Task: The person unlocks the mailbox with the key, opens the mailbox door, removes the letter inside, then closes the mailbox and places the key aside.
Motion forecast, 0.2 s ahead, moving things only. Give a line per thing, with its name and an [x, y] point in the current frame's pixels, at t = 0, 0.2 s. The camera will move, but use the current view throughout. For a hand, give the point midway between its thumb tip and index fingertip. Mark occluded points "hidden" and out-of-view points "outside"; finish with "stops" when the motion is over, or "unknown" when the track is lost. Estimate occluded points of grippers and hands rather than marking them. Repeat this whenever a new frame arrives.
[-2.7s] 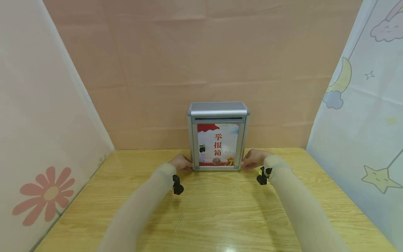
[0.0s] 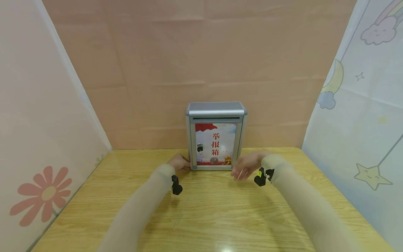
right hand: [237, 174] [220, 163]

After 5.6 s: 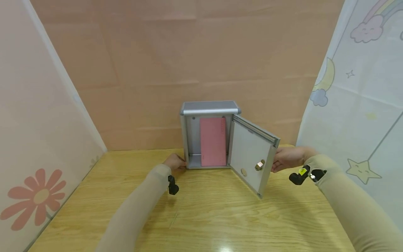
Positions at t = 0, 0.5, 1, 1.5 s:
right hand: [272, 165] [277, 169] [273, 178] [276, 173]

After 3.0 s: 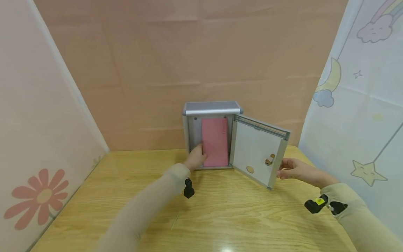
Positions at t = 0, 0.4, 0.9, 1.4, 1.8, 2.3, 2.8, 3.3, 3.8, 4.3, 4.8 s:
pink envelope: [215, 142] [215, 142] [216, 142] [215, 143] [213, 144] [198, 155] [160, 150] [158, 165] [165, 174] [167, 177] [168, 177]
left hand: [208, 148] [206, 142] [207, 146] [206, 147] [203, 147] [185, 153] [149, 153] [146, 168] [155, 174] [157, 177] [157, 179]

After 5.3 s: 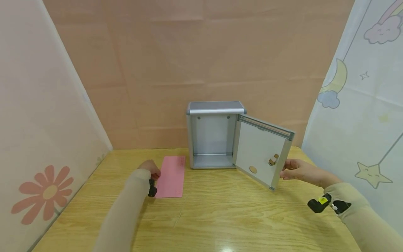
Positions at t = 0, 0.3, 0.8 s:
left hand: [160, 178] [172, 160] [190, 157]

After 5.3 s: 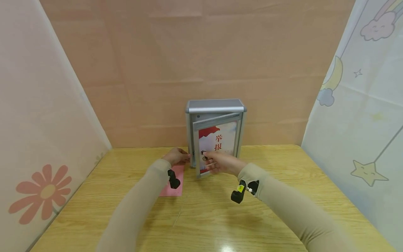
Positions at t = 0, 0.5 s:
black-headed keys: [205, 155] [199, 147]
right hand: [206, 158] [199, 150]

